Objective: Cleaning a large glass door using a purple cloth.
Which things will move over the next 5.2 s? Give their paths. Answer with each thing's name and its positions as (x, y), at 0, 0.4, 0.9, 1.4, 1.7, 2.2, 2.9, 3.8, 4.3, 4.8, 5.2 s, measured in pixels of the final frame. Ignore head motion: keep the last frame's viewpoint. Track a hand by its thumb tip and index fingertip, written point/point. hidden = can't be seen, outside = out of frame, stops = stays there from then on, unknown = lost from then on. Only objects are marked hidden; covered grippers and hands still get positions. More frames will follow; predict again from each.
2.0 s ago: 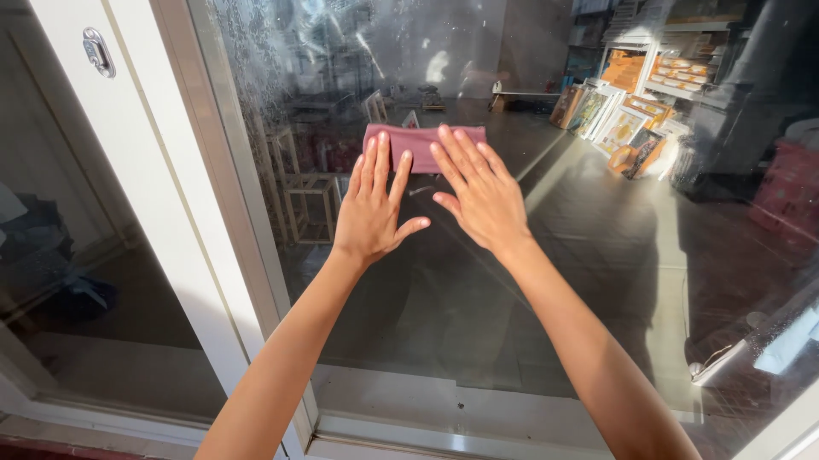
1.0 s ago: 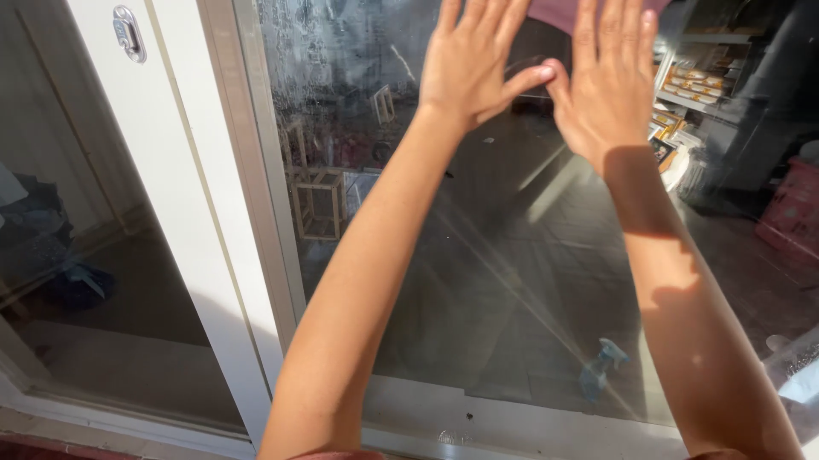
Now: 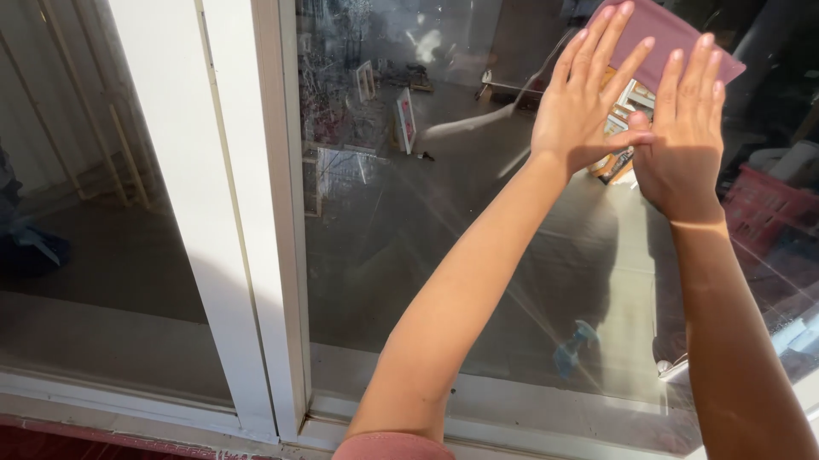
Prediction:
purple cloth: (663, 49) (412, 23) (386, 123) (356, 125) (339, 126) (334, 93) (342, 220) (393, 222) outside outside outside
left hand: (655, 136)/(646, 27) (441, 78)/outside (427, 202)/(361, 116) (426, 66)/outside (389, 189)/(314, 135) (389, 151)/(313, 92) (393, 274)/(341, 227) (415, 291)/(374, 225) outside outside outside
right hand: (631, 111)/(673, 53) (419, 68)/(437, 1) (395, 176)/(395, 113) (392, 46)/(414, 5) (352, 185)/(339, 123) (352, 151)/(339, 91) (366, 262)/(343, 212) (409, 266)/(400, 214) (400, 1)/outside outside outside

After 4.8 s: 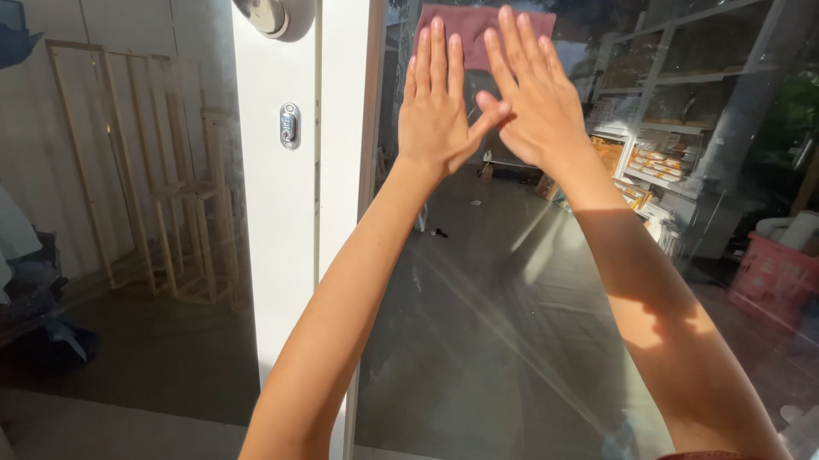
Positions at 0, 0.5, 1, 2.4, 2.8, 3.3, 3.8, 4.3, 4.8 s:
purple cloth: (484, 36) (434, 68) hidden (714, 334) (500, 297) (411, 368) (416, 402) (421, 434) hidden
left hand: (507, 105)/(449, 34) (454, 108)/(410, 65) outside/(455, 3) (719, 421)/(700, 326) (520, 360)/(475, 288) (443, 424)/(395, 366) (455, 274)/(426, 276) outside/(414, 432) unknown
right hand: (481, 91)/(493, 27) (452, 112)/(438, 63) (471, 29)/(480, 27) (663, 368)/(713, 334) (488, 343)/(513, 302) (430, 398)/(423, 362) (429, 271)/(445, 273) outside/(428, 425) (507, 322)/(518, 290)

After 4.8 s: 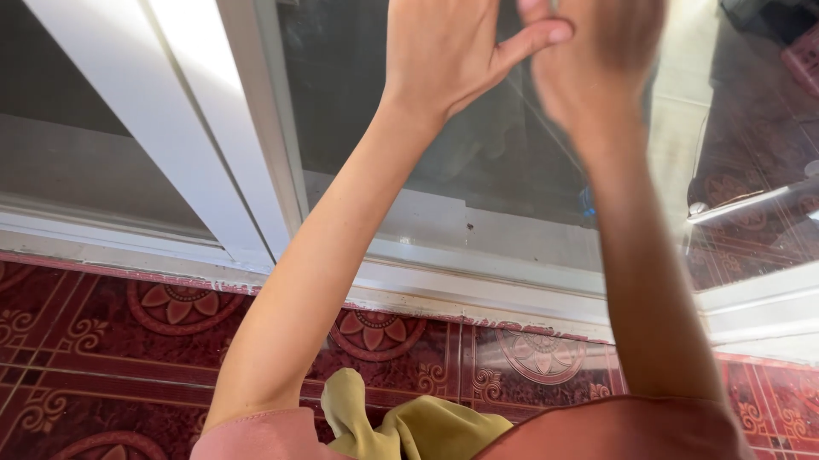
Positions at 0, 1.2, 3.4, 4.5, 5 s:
purple cloth: hidden (611, 37) (754, 46) hidden (629, 209)
right hand: (507, 41)/outside (572, 104)/(618, 55) (683, 113)/(750, 63) unknown

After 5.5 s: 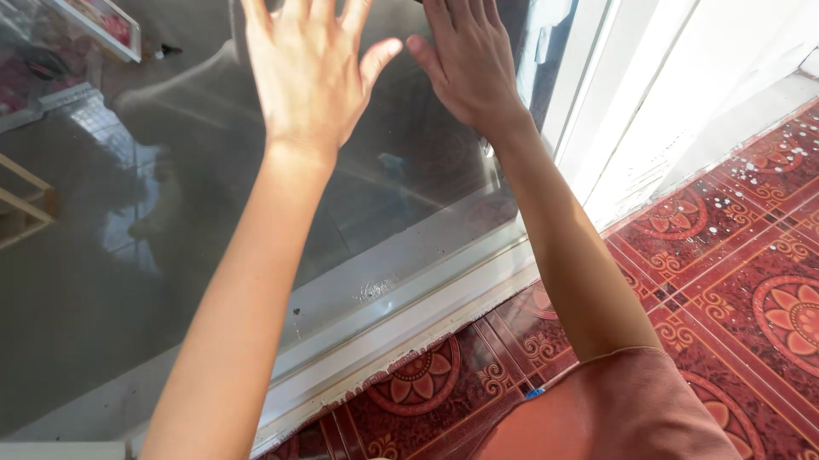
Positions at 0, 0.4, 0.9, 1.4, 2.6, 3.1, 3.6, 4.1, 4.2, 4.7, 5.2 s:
purple cloth: (383, 231) (396, 229) (422, 155) (480, 57) hidden (442, 249) (563, 91) (493, 228) (460, 257) (512, 131) (438, 251)
left hand: (397, 50)/outside (391, 279)/(391, 226) (411, 215)/(421, 158) (464, 127)/(458, 49) (523, 98)/(516, 54) (430, 291)/(446, 246) (530, 113)/(541, 76) (469, 264)/(500, 228) (438, 295)/(467, 257) (484, 181)/(508, 131) (415, 294)/(440, 250)
right hand: (405, 52)/outside (396, 264)/(408, 224) (410, 199)/(435, 160) (459, 109)/(491, 55) (521, 103)/(547, 66) (426, 279)/(449, 249) (544, 112)/(563, 84) (456, 254)/(495, 228) (437, 278)/(463, 254) (496, 167)/(510, 143) (424, 273)/(446, 245)

